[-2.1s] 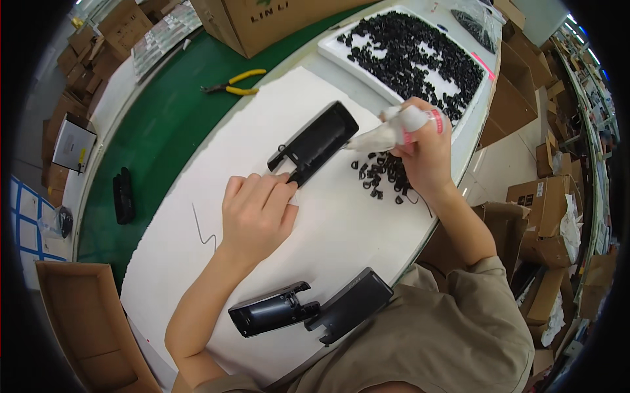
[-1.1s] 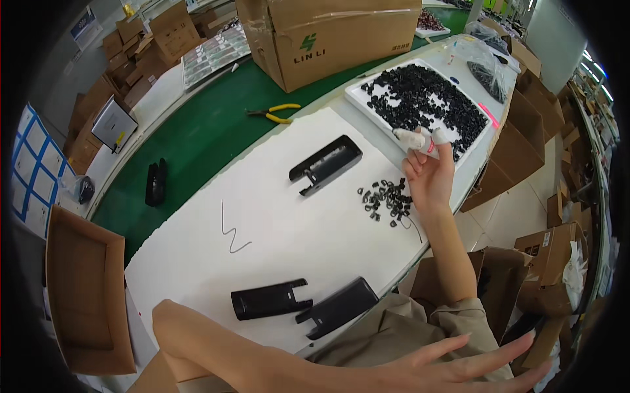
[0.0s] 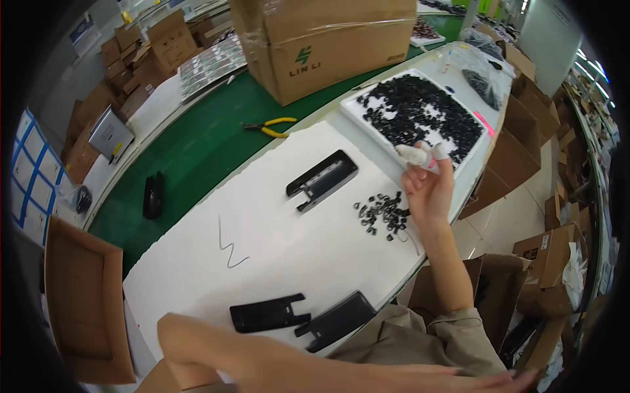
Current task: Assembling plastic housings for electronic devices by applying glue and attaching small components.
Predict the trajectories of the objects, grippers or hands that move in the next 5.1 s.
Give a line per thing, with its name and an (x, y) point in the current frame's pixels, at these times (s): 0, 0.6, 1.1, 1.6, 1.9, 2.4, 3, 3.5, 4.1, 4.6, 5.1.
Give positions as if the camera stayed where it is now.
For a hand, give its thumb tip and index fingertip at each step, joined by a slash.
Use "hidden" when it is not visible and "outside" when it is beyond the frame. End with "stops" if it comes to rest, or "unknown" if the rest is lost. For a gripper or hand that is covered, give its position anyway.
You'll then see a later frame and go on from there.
white glue bottle: (417, 157) (418, 161) (424, 159) (420, 159) (417, 162) (424, 160) (421, 161) (423, 159) (423, 157) (415, 149) (327, 135)
right hand: (439, 147)/(416, 144) (439, 150)/(414, 149) (445, 148)/(420, 146) (442, 148)/(416, 146) (440, 149)/(416, 152) (444, 148)/(421, 148) (442, 150)/(420, 150) (446, 149)/(424, 148) (444, 147)/(421, 144) (437, 147)/(419, 143) (344, 152)/(345, 133)

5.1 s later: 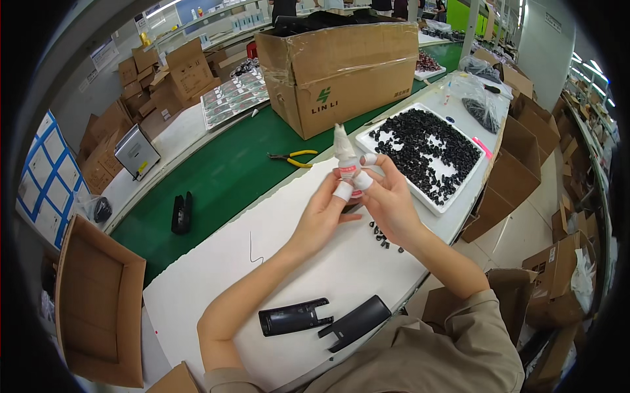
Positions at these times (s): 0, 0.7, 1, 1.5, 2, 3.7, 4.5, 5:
white glue bottle: (348, 163) (356, 193) (441, 218) (465, 230) (478, 231) (473, 241) stops
pink lighter: (482, 146) (482, 146) (482, 146) (486, 150) (486, 149) (501, 239) (416, 287) (414, 288)
left hand: (344, 183)/(347, 164) (363, 207)/(370, 194) (447, 235)/(439, 227) (465, 243)/(453, 234) (471, 244)/(464, 231) (463, 251)/(462, 237) stops
right hand: (362, 176)/(362, 161) (432, 177)/(432, 161) (489, 156)/(492, 149) (485, 150)/(481, 142) (478, 153)/(476, 150) (488, 244)/(481, 247) (403, 282)/(401, 290) (397, 287)/(398, 290)

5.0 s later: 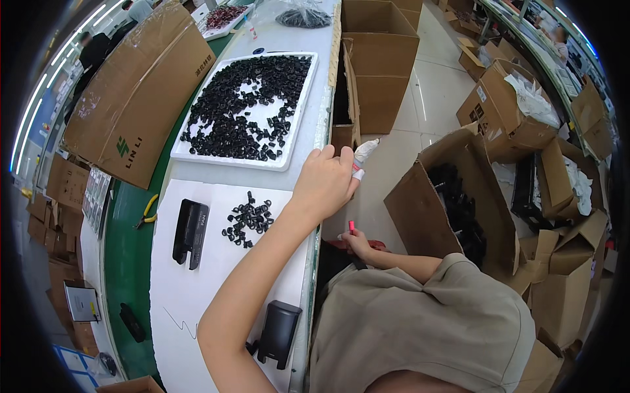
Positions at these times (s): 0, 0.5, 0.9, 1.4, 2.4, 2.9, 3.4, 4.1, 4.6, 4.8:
white glue bottle: (361, 156) (362, 156) (362, 157) (360, 164) (361, 165) (352, 162) (340, 161) stops
left hand: (357, 175)/(344, 165) (357, 175)/(344, 165) (357, 176)/(345, 166) (354, 182)/(345, 169) (353, 185)/(346, 169) (349, 181)/(340, 168) (344, 176)/(346, 156) stops

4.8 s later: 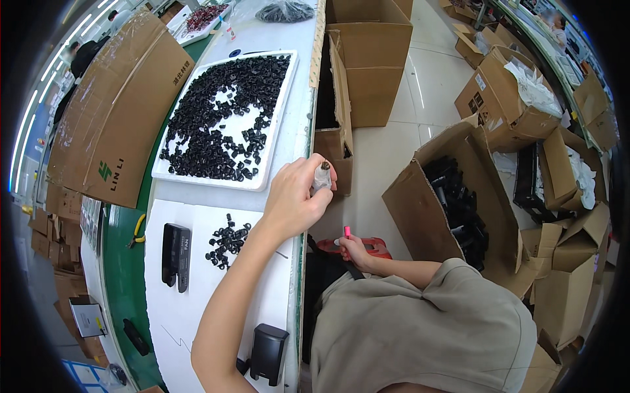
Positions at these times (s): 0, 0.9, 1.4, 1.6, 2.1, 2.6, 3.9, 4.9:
white glue bottle: (322, 179) (328, 164) (332, 162) (326, 159) (227, 215) (218, 237) (172, 205) (175, 165)
black plastic housing: (176, 255) (176, 255) (176, 255) (176, 255) (176, 255) (176, 255) (176, 255) (190, 249)
pink lighter: (348, 232) (349, 231) (353, 227) (367, 200) (288, 85) (304, 26) (266, 50) (266, 50)
left hand: (324, 190)/(325, 184) (333, 187)/(324, 153) (334, 182)/(324, 147) (332, 179)/(320, 142) (240, 232)/(228, 193) (230, 257)/(217, 220) (192, 287)/(141, 252) (195, 292)/(168, 278)
right hand: (338, 241)/(341, 242) (338, 240)/(342, 241) (343, 234)/(345, 235) (361, 206)/(358, 202) (272, 103)/(266, 80) (295, 31)/(304, 25) (169, 217)/(172, 199) (179, 141)/(173, 170)

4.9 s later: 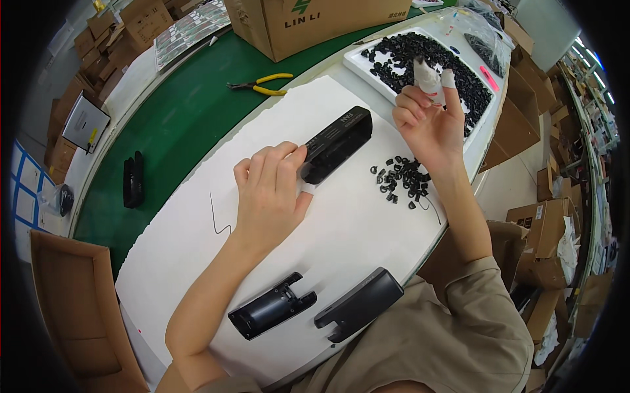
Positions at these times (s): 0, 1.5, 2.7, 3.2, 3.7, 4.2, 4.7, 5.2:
white glue bottle: (429, 83) (374, 145) (434, 88) (438, 88) (436, 90) stops
black plastic housing: (335, 145) (336, 148) (319, 133) (318, 133) (317, 130) (284, 172) (261, 178) (156, 149)
left hand: (296, 189)/(300, 151) (303, 195)/(306, 161) (298, 170)/(284, 145) (294, 157)/(283, 152) (292, 153)/(282, 152) (231, 177)/(242, 136) (314, 213)/(307, 195) (181, 172)/(187, 159)
right hand: (451, 76)/(431, 85) (358, 137)/(375, 135) (452, 91)/(437, 100) (453, 92)/(442, 105) (452, 95)/(438, 104) (456, 94)/(443, 105) (453, 92)/(438, 98) (452, 96)/(435, 99)

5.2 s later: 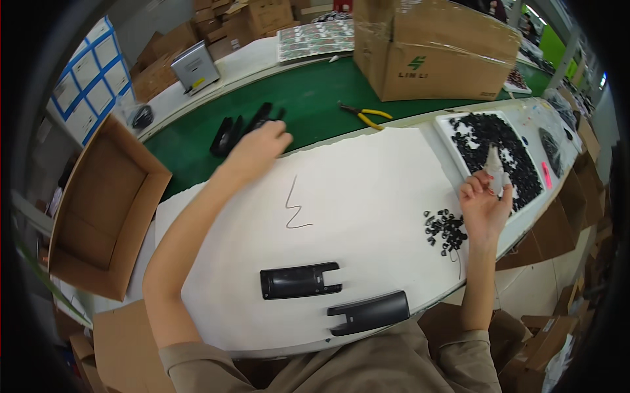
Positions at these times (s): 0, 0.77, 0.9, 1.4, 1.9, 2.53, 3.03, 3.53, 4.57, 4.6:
white glue bottle: (494, 171) (516, 139) (513, 129) (446, 91) (412, 97) stops
black plastic housing: (262, 122) (249, 125) stops
black plastic housing: (298, 281) (306, 276) (307, 255) (389, 216) (388, 211) (387, 210) (386, 204) stops
left hand: (273, 150)/(284, 142) (297, 285)/(339, 231) (294, 275)/(331, 222) (377, 232)/(392, 190) (377, 230)/(389, 190) (375, 229)/(388, 189) (374, 221)/(388, 181) stops
right hand: (506, 178)/(492, 175) (506, 140)/(500, 136) (499, 130)/(497, 120) (435, 98)/(443, 94) (406, 105)/(415, 98) (405, 106)/(416, 101) (444, 207)/(445, 199) (430, 222)/(424, 211) (445, 214)/(440, 205) (446, 215)/(441, 206)

